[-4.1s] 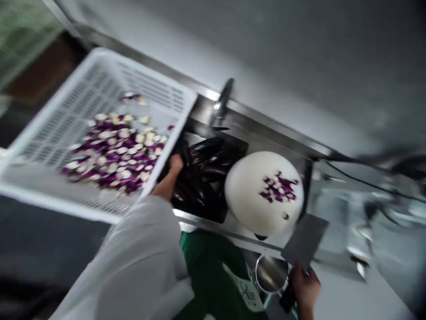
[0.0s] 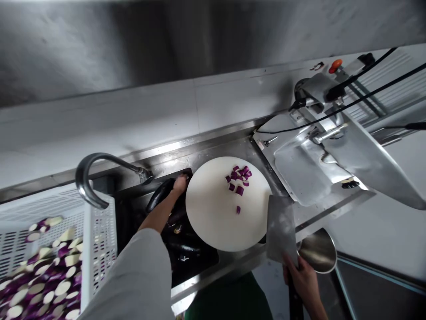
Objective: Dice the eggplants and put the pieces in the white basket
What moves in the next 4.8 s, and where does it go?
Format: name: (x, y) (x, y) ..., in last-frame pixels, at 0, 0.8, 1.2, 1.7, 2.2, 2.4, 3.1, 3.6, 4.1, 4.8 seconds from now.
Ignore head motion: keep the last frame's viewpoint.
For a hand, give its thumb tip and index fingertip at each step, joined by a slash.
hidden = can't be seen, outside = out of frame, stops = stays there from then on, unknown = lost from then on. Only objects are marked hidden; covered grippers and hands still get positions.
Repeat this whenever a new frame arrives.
cleaver with black handle: (282, 233) (264, 185) (254, 187) (231, 205) outside (109, 272) (269, 199) (223, 225) (181, 292) (224, 209)
pile of diced eggplant: (239, 179) (244, 174) (244, 174) (225, 195) outside outside hidden hidden hidden hidden
left hand: (187, 178)/(187, 177) (247, 194)/(245, 170) (251, 193)/(250, 174) (236, 208)/(230, 190) (42, 314)/(4, 311) outside (214, 211)/(217, 212) outside outside (163, 257)/(168, 244)
right hand: (282, 252)/(287, 271) (265, 193)/(273, 199) (254, 199)/(258, 202) (234, 225)/(239, 227) outside (142, 286)/(154, 285) (275, 215)/(283, 216) (233, 239)/(239, 234) (197, 304)/(211, 288) (249, 235)/(254, 231)

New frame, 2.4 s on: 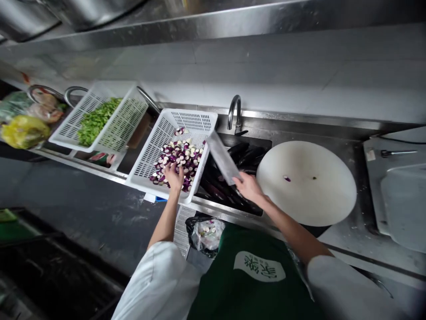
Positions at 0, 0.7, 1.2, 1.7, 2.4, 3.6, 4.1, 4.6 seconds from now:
cleaver with black handle: (224, 161) (352, 202) (289, 190) (243, 203) (299, 179) (304, 183) stops
left hand: (181, 166)/(179, 162) (287, 177)/(287, 180) (163, 178)/(161, 175) (164, 183)/(164, 179) (244, 177)/(248, 173) (156, 183)/(158, 180) (249, 187)/(248, 184) (241, 188)/(241, 183)
right hand: (235, 179)/(239, 184) (351, 217)/(359, 226) (295, 203)/(298, 207) (254, 214)/(261, 218) (316, 208)/(321, 209) (303, 205)/(311, 211) stops

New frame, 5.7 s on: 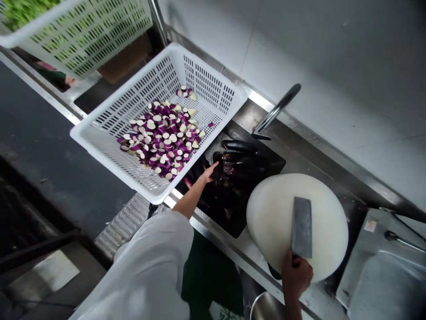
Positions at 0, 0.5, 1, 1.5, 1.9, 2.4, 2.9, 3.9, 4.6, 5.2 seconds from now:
cleaver with black handle: (302, 229) (305, 227) (305, 248) (301, 261) (300, 228) (297, 225) (299, 226) (326, 236) (334, 235) (334, 235)
long purple eggplant: (218, 168) (264, 192) (289, 228) (288, 227) (287, 226) (323, 246) (275, 206) (286, 212) (288, 215) (288, 215)
round eggplant end piece: hidden hidden hidden hidden hidden (361, 281) (361, 281) (361, 281) (319, 248) hidden
left hand: (219, 160)/(221, 167) (262, 205)/(260, 182) (305, 244)/(301, 235) (309, 245)/(311, 239) (308, 246)/(311, 240) (332, 251)/(375, 245) (263, 190)/(262, 193) (305, 220)/(302, 217) (181, 236)/(180, 230) (192, 236)/(202, 240)
right hand: (290, 250)/(293, 262) (313, 263)/(313, 254) (313, 292)/(307, 291) (311, 312)/(304, 314) (310, 271)/(302, 268) (309, 264)/(301, 262) (309, 265)/(301, 263) (324, 264)/(325, 258) (298, 224)/(297, 221) (183, 267)/(180, 265)

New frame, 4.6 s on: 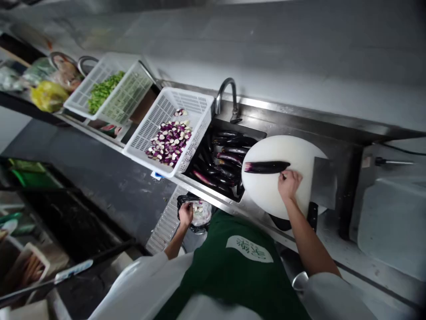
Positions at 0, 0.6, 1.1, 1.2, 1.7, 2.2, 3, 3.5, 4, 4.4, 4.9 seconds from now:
cleaver with black handle: (322, 187) (322, 187) (322, 187) (322, 187) (322, 187) (322, 187) (322, 187) (322, 187) (322, 186) (321, 190) (302, 189)
long purple eggplant: (267, 167) (267, 167) (265, 166) (253, 158) (224, 146) (223, 139) (224, 147) (224, 152) (278, 182) (283, 184) (282, 184)
left hand: (194, 205)/(194, 202) (198, 198)/(208, 201) (176, 206)/(176, 209) (186, 190)/(190, 191) (219, 136)/(225, 141) (223, 124)/(227, 128) unknown
right hand: (283, 175)/(282, 174) (193, 211)/(191, 211) (261, 172)/(261, 160) (247, 162)/(255, 153) (235, 129)/(236, 129) (228, 124)/(229, 127) (238, 125)/(239, 125) (265, 129)/(266, 130) (308, 217)/(319, 213) (316, 222)/(322, 222) (309, 226)/(312, 231)

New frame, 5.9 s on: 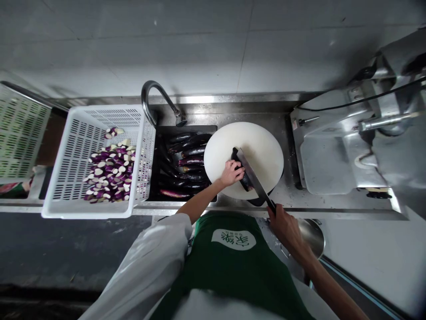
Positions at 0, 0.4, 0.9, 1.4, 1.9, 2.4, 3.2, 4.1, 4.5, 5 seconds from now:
cleaver with black handle: (252, 177) (248, 168) (248, 175) (252, 190) (250, 179) (242, 169) (242, 180) (240, 169) (255, 157) (243, 145)
long purple eggplant: (242, 170) (241, 170) (241, 169) (238, 169) (241, 170) (237, 168) (234, 172) (230, 175) (236, 175) (236, 175)
left hand: (244, 172)/(245, 171) (243, 171)/(244, 169) (243, 170)/(243, 167) (233, 175)/(234, 172) (238, 174)/(238, 168) (238, 173)/(237, 168) (233, 175)/(235, 169) (228, 177)/(228, 173) (243, 155)/(243, 151) (242, 156)/(243, 149)
right hand: (269, 209)/(273, 214) (259, 194)/(263, 197) (258, 198)/(262, 200) (264, 218)/(268, 221) (261, 201)/(266, 204) (252, 187)/(258, 189) (256, 204)/(261, 207) (258, 194)/(263, 196) (269, 175)/(276, 174) (259, 165)/(263, 165)

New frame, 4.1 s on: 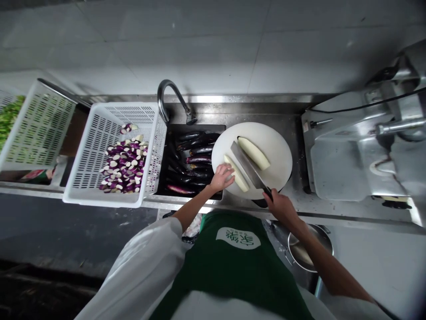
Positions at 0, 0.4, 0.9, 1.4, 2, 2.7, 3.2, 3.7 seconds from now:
cleaver with black handle: (248, 166) (262, 156) (250, 145) (285, 199) (284, 188) (264, 174) (266, 173) (255, 161)
lengthwise eggplant half: (254, 153) (256, 153) (254, 151) (260, 151) (252, 167) (247, 164) (243, 164) (239, 163)
left hand: (234, 176)/(235, 171) (250, 155)/(250, 151) (250, 155)/(251, 148) (251, 156)/(251, 148) (237, 185)/(251, 164) (229, 161)/(223, 151) (249, 175)/(242, 159) (248, 174)/(243, 158)
right hand: (264, 193)/(269, 196) (277, 175)/(283, 175) (266, 165)/(271, 165) (307, 235)/(312, 239) (287, 220)/(288, 225) (269, 204)/(272, 207) (273, 205)/(276, 210) (262, 187)/(267, 189)

